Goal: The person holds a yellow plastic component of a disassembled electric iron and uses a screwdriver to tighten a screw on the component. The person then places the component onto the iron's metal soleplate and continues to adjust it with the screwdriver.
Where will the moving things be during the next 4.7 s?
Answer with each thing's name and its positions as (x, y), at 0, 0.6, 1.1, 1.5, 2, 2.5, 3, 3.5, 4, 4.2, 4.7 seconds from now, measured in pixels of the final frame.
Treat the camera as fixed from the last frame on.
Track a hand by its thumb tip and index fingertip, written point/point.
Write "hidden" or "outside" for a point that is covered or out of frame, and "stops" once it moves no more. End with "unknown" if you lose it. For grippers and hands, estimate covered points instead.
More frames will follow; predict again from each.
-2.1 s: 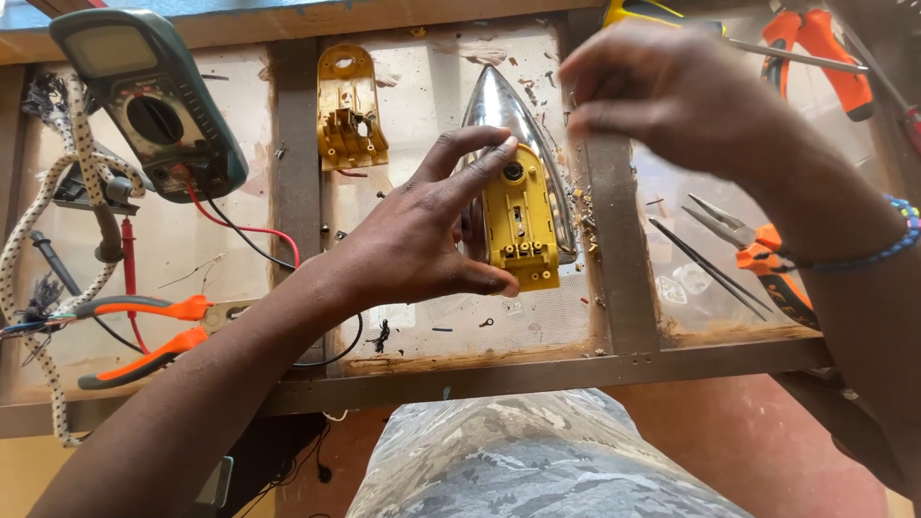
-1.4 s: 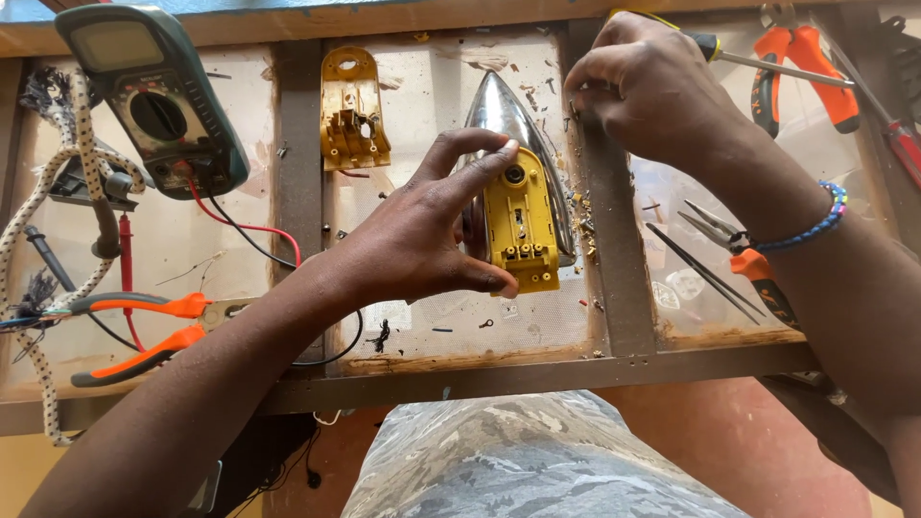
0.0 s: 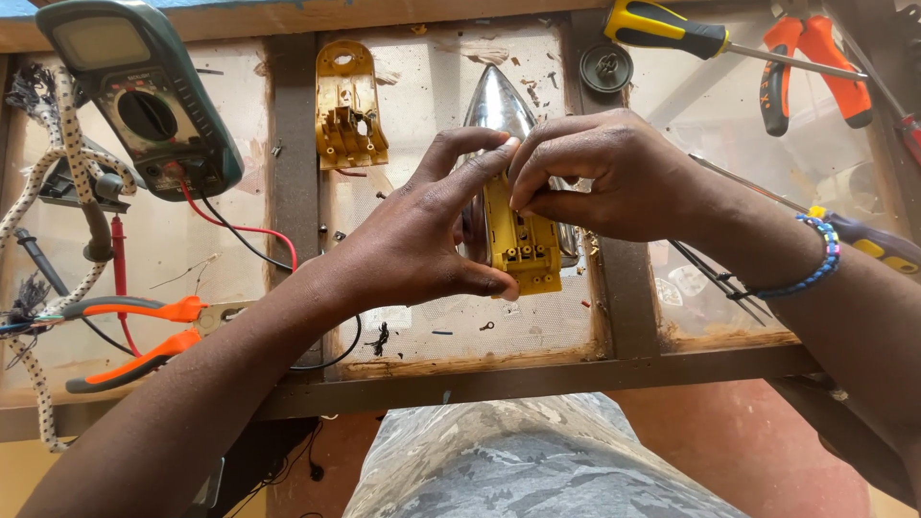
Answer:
left hand: (515, 297)/(521, 147) (518, 298)/(520, 149) (514, 299)/(520, 150) (516, 297)/(520, 147) (516, 298)/(519, 147) (515, 296)/(518, 147) (517, 300)/(516, 144) (500, 262)/(510, 149) (506, 266)/(524, 157) (505, 265)/(533, 161) (498, 265)/(537, 173)
right hand: (517, 199)/(517, 204) (526, 206)/(523, 209) (527, 205)/(523, 211) (532, 193)/(526, 189) (527, 195)/(521, 192) (545, 177)/(538, 144) (547, 182)/(532, 156) (546, 179)/(536, 159) (544, 181)/(536, 159) (545, 181)/(536, 157) (563, 147)/(552, 122)

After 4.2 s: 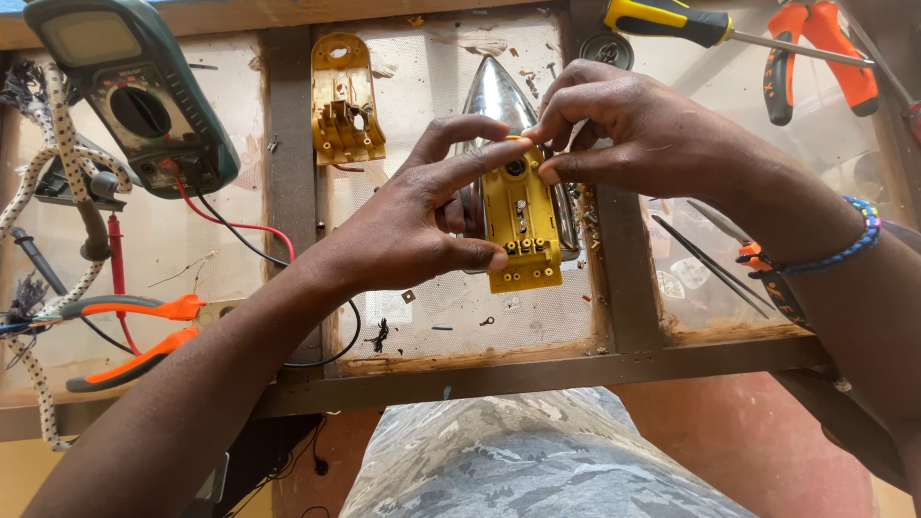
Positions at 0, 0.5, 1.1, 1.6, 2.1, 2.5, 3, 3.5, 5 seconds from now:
purple and yellow flathead screwdriver: (898, 236) (898, 236) (898, 236) (898, 236) (771, 125) (676, 91) (636, 88) (603, 85) hidden
left hand: (504, 260)/(532, 154) (498, 260)/(536, 166) (512, 251)/(545, 164) (519, 251)/(544, 170) (516, 257)/(544, 172) (520, 248)/(542, 171) (505, 245)/(534, 155) (499, 257)/(535, 161) (499, 265)/(534, 169)
right hand: (545, 174)/(535, 150) (563, 139)/(551, 114) outside (796, 154)/(807, 149) (680, 130)/(689, 122) (718, 140)/(732, 118) unknown

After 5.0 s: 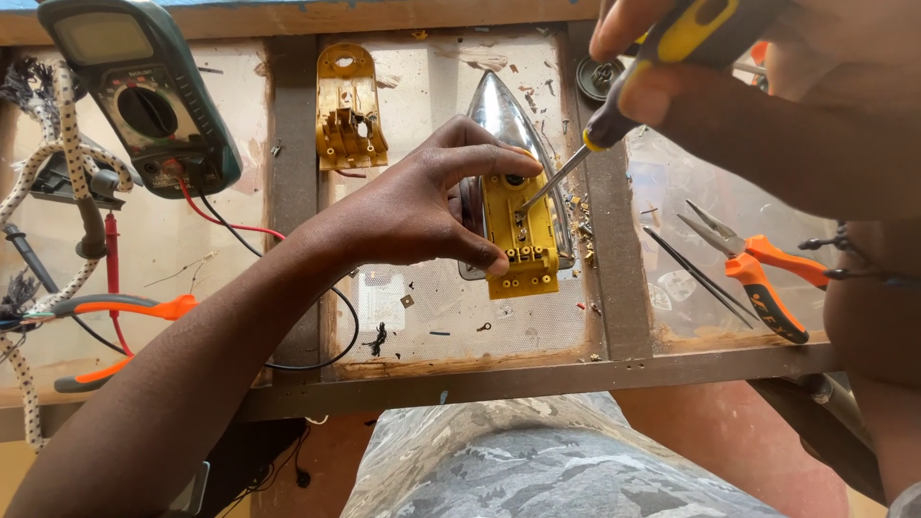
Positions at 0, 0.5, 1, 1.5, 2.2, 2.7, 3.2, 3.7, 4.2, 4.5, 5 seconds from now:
purple and yellow flathead screwdriver: (594, 140) (573, 136) (557, 216) (615, 153) (594, 158) (594, 157) (592, 164) (593, 164) (591, 163) (591, 164) (585, 139)
right hand: (628, 68)/(620, 45) (558, 45)/(578, 106) (530, 41)/(556, 119) outside/(751, 89) (834, 20)/(717, 95) (859, 24)/(722, 103) (851, 27)/(720, 106) (859, 37)/(723, 102) (844, 37)/(718, 103) (874, 18)/(674, 93) (724, 0)/(659, 44)

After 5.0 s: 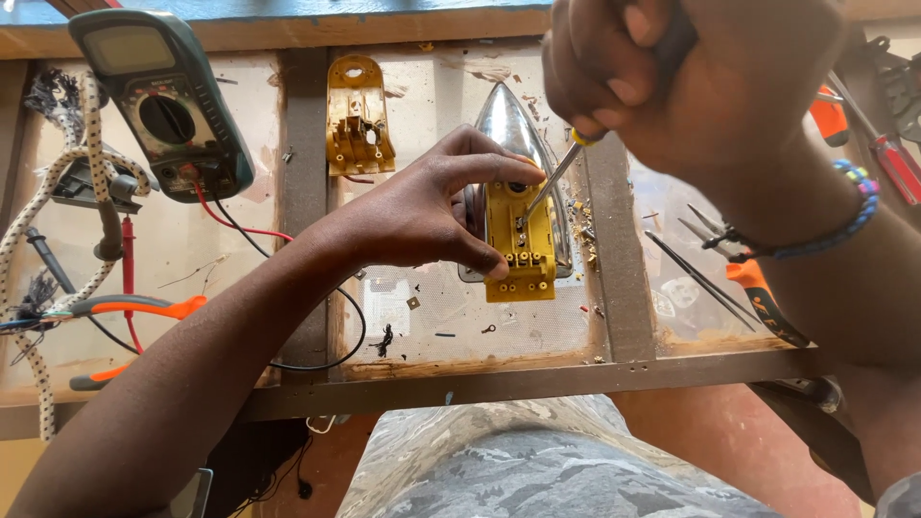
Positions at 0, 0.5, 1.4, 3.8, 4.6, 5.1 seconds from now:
right hand: (708, 9)/(651, 51) (657, 26)/(634, 64) (671, 33)/(651, 94) (522, 101)/(589, 109) (550, 77)/(574, 114) (576, 113)/(582, 48)

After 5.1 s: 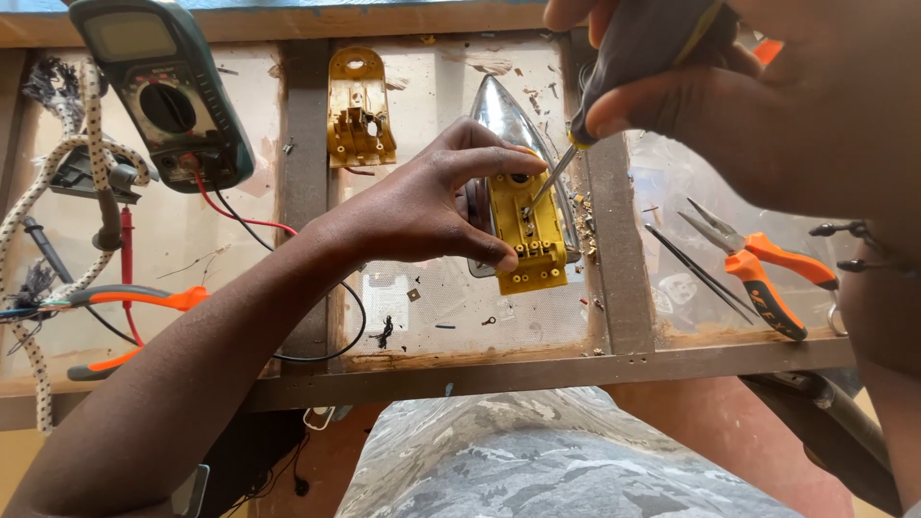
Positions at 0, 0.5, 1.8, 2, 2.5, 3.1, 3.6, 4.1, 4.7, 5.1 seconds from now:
purple and yellow flathead screwdriver: (580, 140) (593, 132) (582, 148) (610, 99) (608, 127) (634, 115) (662, 27) (617, 99) (655, 114) (655, 114)
left hand: (509, 263)/(538, 171) (506, 262)/(541, 172) (504, 262)/(540, 174) (506, 263)/(540, 173) (521, 240)/(548, 183) (525, 213)/(534, 199) (513, 220)/(537, 207) (516, 198)/(527, 178) (502, 146)/(501, 147) (492, 139)/(495, 142)
right hand: (578, 99)/(585, 34) (617, 80)/(624, 53) (564, 116)/(621, 60) (584, 135)/(642, 49) (594, 58)/(645, 121) (679, 58)/(691, 34) (725, 17)/(851, 102) (644, 119)/(661, 112) (595, 197)/(586, 162) (547, 269)/(516, 176)

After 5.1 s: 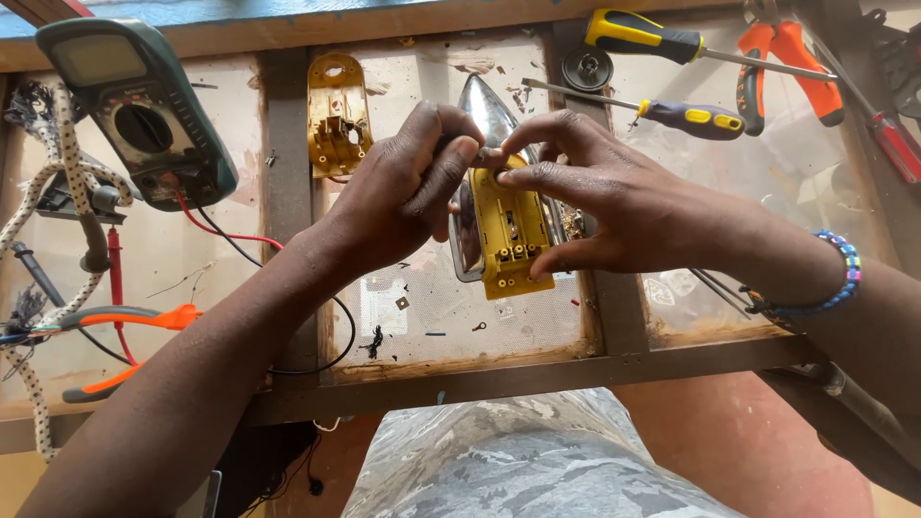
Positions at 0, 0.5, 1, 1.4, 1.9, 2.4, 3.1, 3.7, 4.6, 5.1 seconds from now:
left hand: (468, 147)/(473, 149) (427, 150)/(417, 158) (436, 172)/(419, 168) (487, 234)/(493, 153) (489, 229)/(492, 146) (494, 223)/(486, 141) (438, 164)/(442, 153) (430, 171)/(434, 162) (476, 168)/(470, 171) (468, 140)/(465, 140)
right hand: (534, 275)/(497, 182) (536, 274)/(499, 187) (539, 273)/(503, 177) (541, 272)/(517, 148) (538, 268)/(512, 136) (540, 264)/(513, 128) (542, 265)/(513, 124) (573, 129)/(574, 109) (645, 89)/(651, 89) (670, 46)/(669, 48)

